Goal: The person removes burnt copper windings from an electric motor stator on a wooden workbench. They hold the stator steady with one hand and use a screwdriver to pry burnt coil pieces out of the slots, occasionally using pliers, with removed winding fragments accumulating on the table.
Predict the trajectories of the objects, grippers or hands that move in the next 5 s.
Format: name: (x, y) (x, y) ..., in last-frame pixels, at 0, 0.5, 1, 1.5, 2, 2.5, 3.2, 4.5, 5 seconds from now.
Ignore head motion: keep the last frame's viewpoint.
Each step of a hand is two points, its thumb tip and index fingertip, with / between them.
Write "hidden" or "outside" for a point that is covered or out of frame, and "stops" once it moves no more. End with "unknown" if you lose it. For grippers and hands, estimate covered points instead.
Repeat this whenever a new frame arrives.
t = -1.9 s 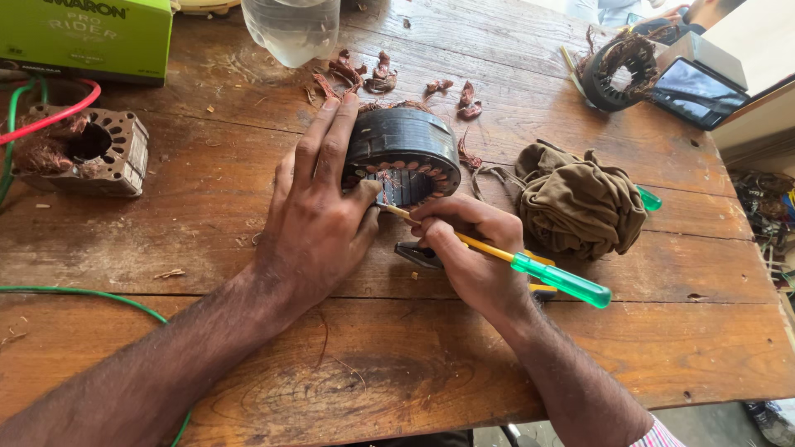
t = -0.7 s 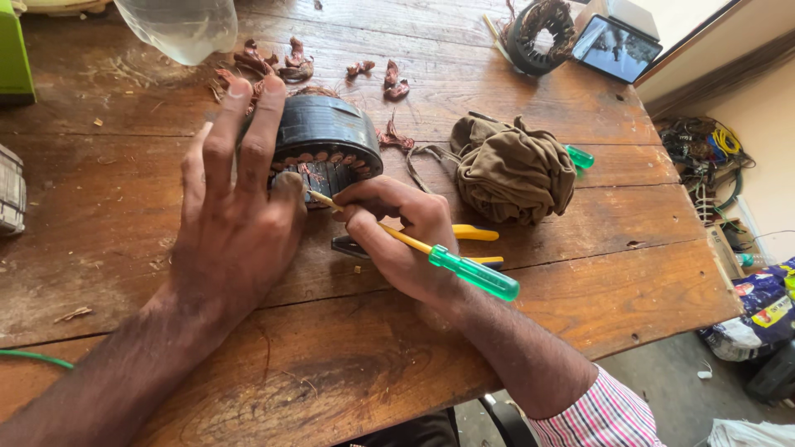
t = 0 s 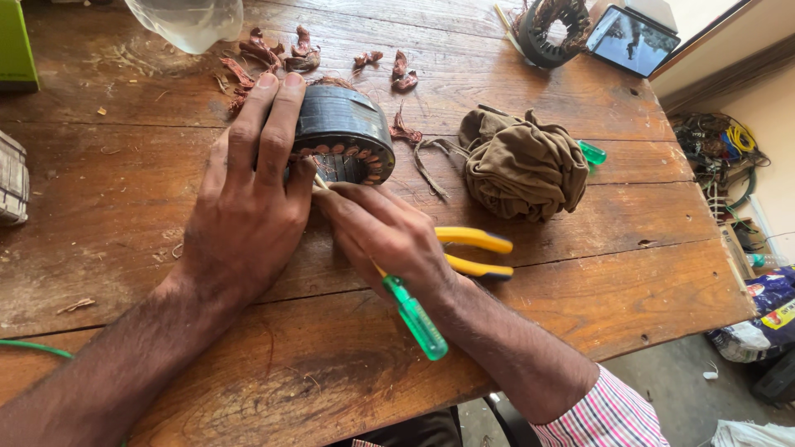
screwdriver with green handle and yellow shaft: (386, 277) (412, 264) (403, 257) (423, 232) (419, 245) (420, 246) (409, 244) (414, 259) (435, 225)
left hand: (302, 170)/(289, 146) (311, 180)/(274, 175) (315, 164)/(293, 167) (296, 166)/(275, 177) (286, 162)/(281, 155) (287, 161)/(279, 161) (291, 157)/(283, 158) (317, 180)/(281, 170) (326, 216)/(306, 162)
right hand: (337, 221)/(322, 189) (355, 216)/(349, 189) (348, 215)/(352, 193) (352, 196)/(352, 186) (354, 198)/(345, 183) (353, 190)/(348, 171) (343, 202)/(336, 182) (350, 204)/(345, 185) (365, 192)/(346, 184)

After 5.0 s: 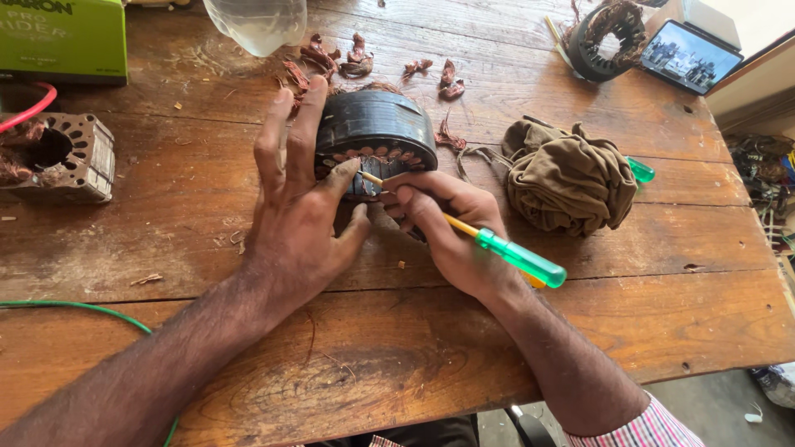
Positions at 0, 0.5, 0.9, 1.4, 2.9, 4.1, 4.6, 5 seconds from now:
black motor stator with copper windings: (375, 142) (369, 140) (347, 140) (364, 143) stops
screwdriver with green handle and yellow shaft: (472, 232) (469, 241) (477, 250) (472, 272) (460, 264) (479, 263) (460, 260) (428, 274)
left hand: (365, 215)/(351, 162) (370, 211)/(343, 162) (362, 207)/(335, 174) (369, 205)/(341, 173) (356, 230)/(337, 167) (369, 214)/(344, 156) (365, 220)/(350, 182) (365, 216)/(347, 165)
right hand: (406, 195)/(388, 186) (404, 203)/(387, 192) (409, 203)/(394, 189) (423, 203)/(409, 188) (404, 213)/(397, 193) (420, 203)/(415, 185) (400, 211)/(394, 191) (381, 231)/(372, 194)

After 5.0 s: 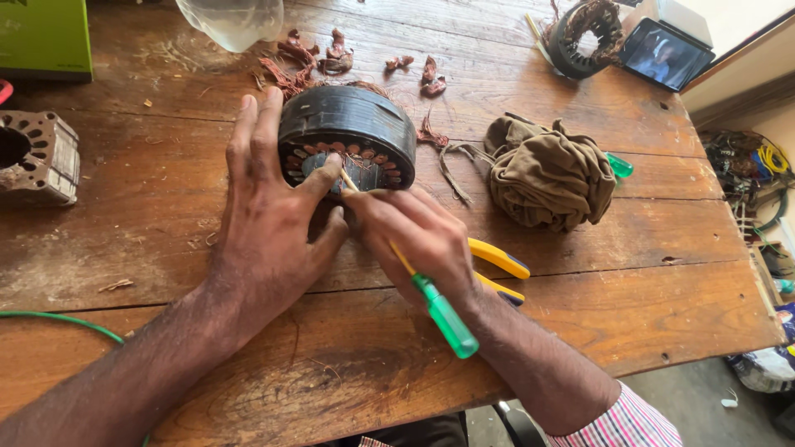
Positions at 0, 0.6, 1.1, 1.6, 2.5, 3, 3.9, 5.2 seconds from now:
screwdriver with green handle and yellow shaft: (412, 273) (410, 271) (446, 273) (465, 275) (446, 294) (453, 290) (446, 294) (472, 268)
left hand: (348, 216)/(329, 164) (363, 220)/(347, 148) (345, 224)/(328, 158) (346, 224)/(336, 180) (337, 207)/(347, 105) (341, 207)/(346, 105) (344, 204)/(347, 103) (347, 197)/(347, 102)
right hand: (364, 230)/(353, 193) (375, 205)/(365, 185) (391, 219)/(380, 200) (411, 220)/(398, 204) (388, 247)/(371, 223) (389, 241)/(373, 220) (385, 249)/(370, 226) (406, 207)/(383, 193)

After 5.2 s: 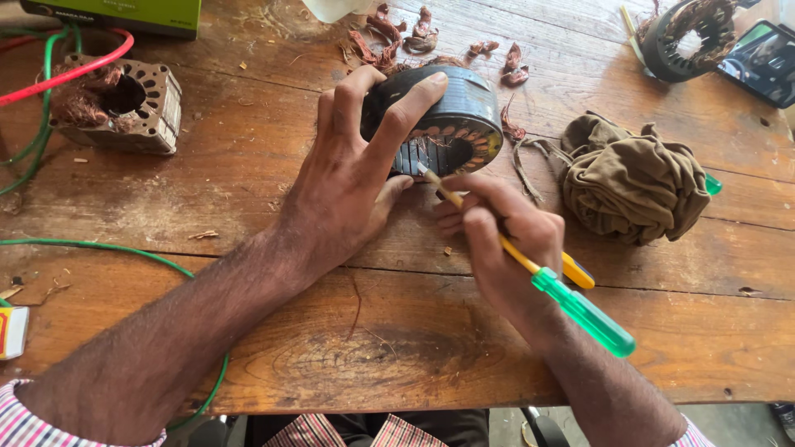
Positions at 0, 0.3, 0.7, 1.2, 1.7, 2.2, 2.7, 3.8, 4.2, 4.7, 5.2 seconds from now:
black motor stator with copper windings: (434, 123) (429, 123) (427, 122) (432, 122) (439, 124) (431, 124) (434, 118) (415, 116) (429, 124) (426, 123) (420, 130)
screwdriver with green handle and yellow shaft: (532, 268) (527, 272) (527, 272) (520, 271) (641, 228) (540, 168) stops
left hand: (410, 180)/(437, 83) (402, 181)/(429, 82) (411, 167)/(415, 82) (410, 166)/(435, 100) (419, 171)/(433, 156) (417, 147)/(405, 79) (427, 164)/(421, 84) (404, 160)/(401, 87) (409, 159)/(408, 89) (412, 152)/(408, 85) (403, 156)/(402, 86)
right hand: (472, 198)/(450, 180) (475, 202)/(450, 181) (476, 201)/(451, 176) (463, 197)/(452, 179) (555, 167)/(538, 157) (486, 165)/(500, 156) (421, 178)/(430, 143) (404, 156)/(413, 134) (701, 281)/(716, 257) outside outside

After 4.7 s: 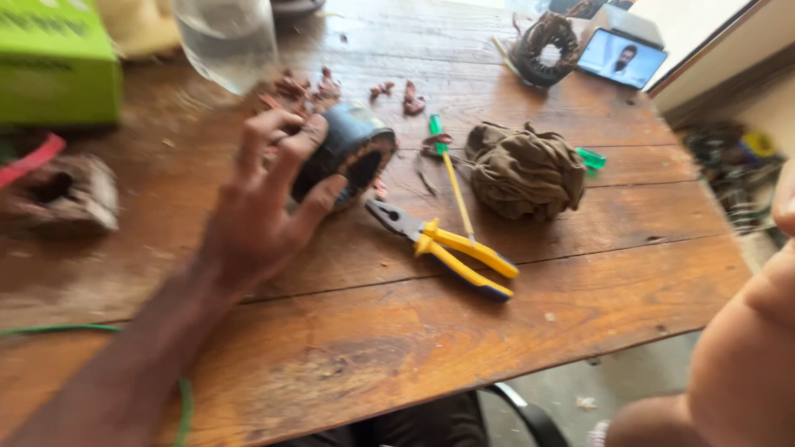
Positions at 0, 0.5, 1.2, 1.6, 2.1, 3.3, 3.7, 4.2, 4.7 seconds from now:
black motor stator with copper windings: (344, 155) (341, 163) (344, 163) (348, 158) (347, 162) (331, 166) stops
left hand: (338, 183)/(320, 127) (332, 187)/(316, 129) (337, 188)/(324, 125) (340, 186)/(324, 131) (341, 191)/(322, 133) (331, 225)/(310, 131) stops
right hand: (692, 263)/(695, 236) (765, 271)/(767, 238) (740, 267)/(739, 235) (741, 285)/(743, 250) (540, 271)/(574, 237) (333, 197)/(332, 178) (330, 197)/(336, 169) stops

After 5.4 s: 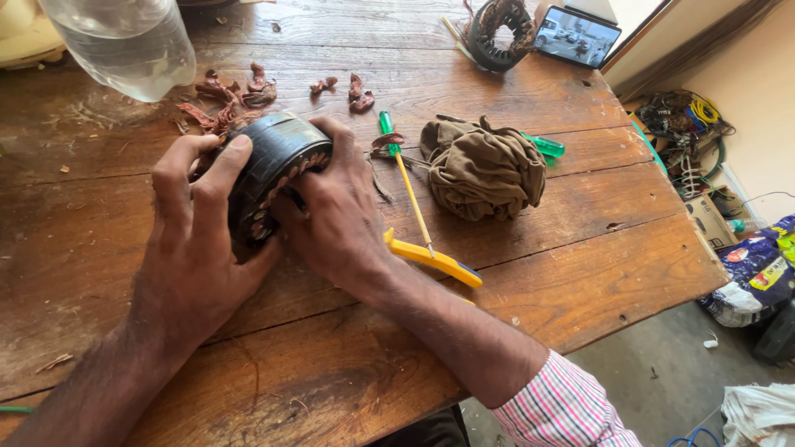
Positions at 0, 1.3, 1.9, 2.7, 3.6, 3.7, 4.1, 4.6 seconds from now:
right hand: (277, 203)/(280, 179) (277, 203)/(286, 179) (273, 205)/(273, 174) (269, 193)/(274, 162) (288, 213)/(287, 187) (314, 215)/(302, 196) (329, 222)/(305, 200) (300, 230)/(297, 207)

